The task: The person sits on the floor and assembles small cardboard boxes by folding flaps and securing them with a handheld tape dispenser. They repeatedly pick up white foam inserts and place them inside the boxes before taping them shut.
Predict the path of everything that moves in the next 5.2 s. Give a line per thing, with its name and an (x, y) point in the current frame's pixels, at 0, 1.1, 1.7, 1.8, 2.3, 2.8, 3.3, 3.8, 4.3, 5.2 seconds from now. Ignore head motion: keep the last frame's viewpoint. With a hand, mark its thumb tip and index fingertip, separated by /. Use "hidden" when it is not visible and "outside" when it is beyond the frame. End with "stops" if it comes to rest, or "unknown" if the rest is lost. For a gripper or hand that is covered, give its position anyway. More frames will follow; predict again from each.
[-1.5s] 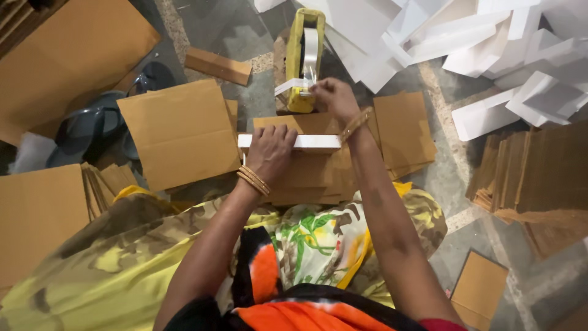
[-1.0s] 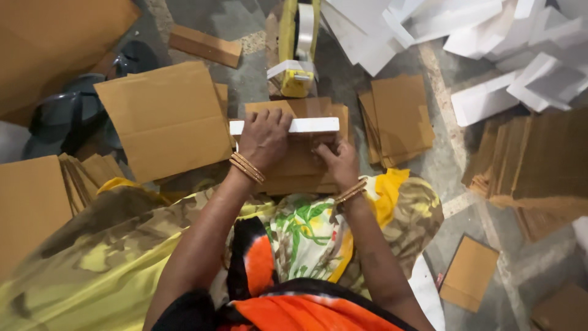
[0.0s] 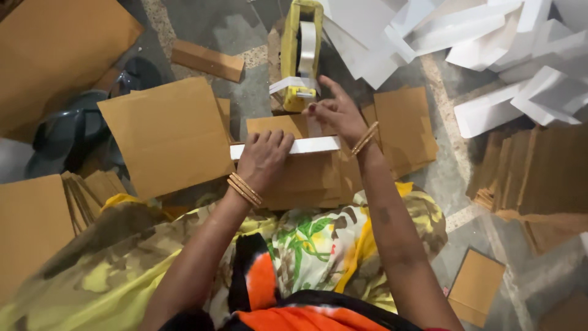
white foam insert wrapped in brown cardboard: (288, 155) (289, 157) (287, 157) (288, 154) (299, 162) (309, 161) (319, 150) (321, 150) (325, 155) (325, 158)
left hand: (282, 152)/(287, 140) (288, 160)/(293, 144) (290, 154)/(290, 139) (285, 149)/(290, 137) (293, 153)/(302, 139) (274, 154)/(276, 140) (283, 143)/(284, 128) (298, 148)/(290, 131) (295, 155)/(292, 136) (287, 160)/(292, 140)
right hand: (314, 107)/(322, 78) (316, 136)/(313, 107) (333, 155)/(338, 153) (327, 154)/(327, 156) (331, 167)/(321, 139) (325, 95)/(320, 95) (299, 154)/(298, 152) (294, 157)/(292, 153) (320, 137)/(326, 119) (301, 123)/(314, 91)

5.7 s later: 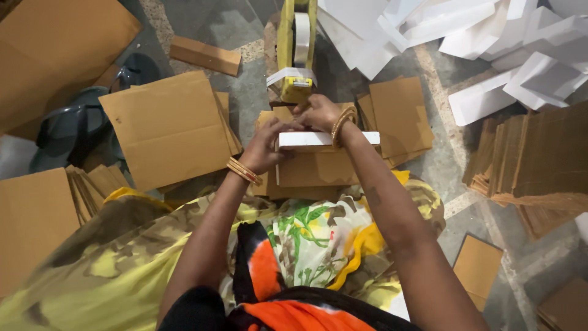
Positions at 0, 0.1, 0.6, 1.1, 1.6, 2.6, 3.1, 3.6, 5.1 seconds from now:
white foam insert wrapped in brown cardboard: (325, 150) (325, 150) (324, 150) (337, 122) (278, 142) (275, 142) (276, 144) (278, 143) (316, 148)
left hand: (293, 157)/(297, 127) (292, 159)/(301, 128) (286, 145)/(287, 128) (306, 138)/(293, 106) (278, 135)/(283, 115) (277, 134)/(281, 115) (275, 135)/(283, 117) (278, 140)/(285, 118) (281, 144)/(289, 126)
right hand: (297, 121)/(298, 112) (298, 119)/(296, 112) (286, 114)/(299, 92) (353, 131)/(363, 115) (342, 128)/(339, 120) (314, 142)/(315, 136) (327, 108)/(329, 80) (304, 105)/(312, 73) (316, 70)/(313, 78)

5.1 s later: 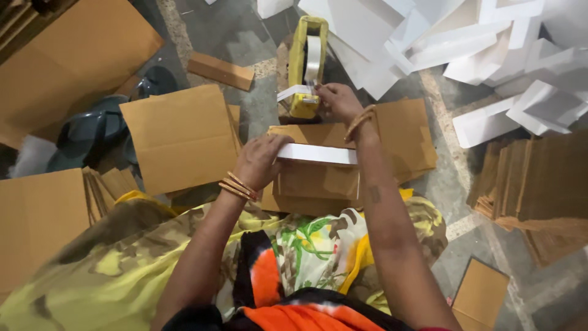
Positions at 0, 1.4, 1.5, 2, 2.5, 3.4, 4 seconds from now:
white foam insert wrapped in brown cardboard: (317, 164) (331, 157) (332, 158) (332, 161) (332, 164) (294, 145) hidden
left hand: (282, 160)/(290, 142) (300, 162)/(298, 141) (299, 162)/(298, 140) (298, 163)/(301, 139) (294, 169)/(299, 139) (265, 159)/(247, 146) (100, 122)/(119, 103)
right hand: (317, 87)/(315, 94) (323, 135)/(328, 111) (319, 122)/(325, 90) (306, 129)/(320, 89) (307, 133)/(320, 92) (380, 122)/(384, 115) (373, 42)/(408, 8)

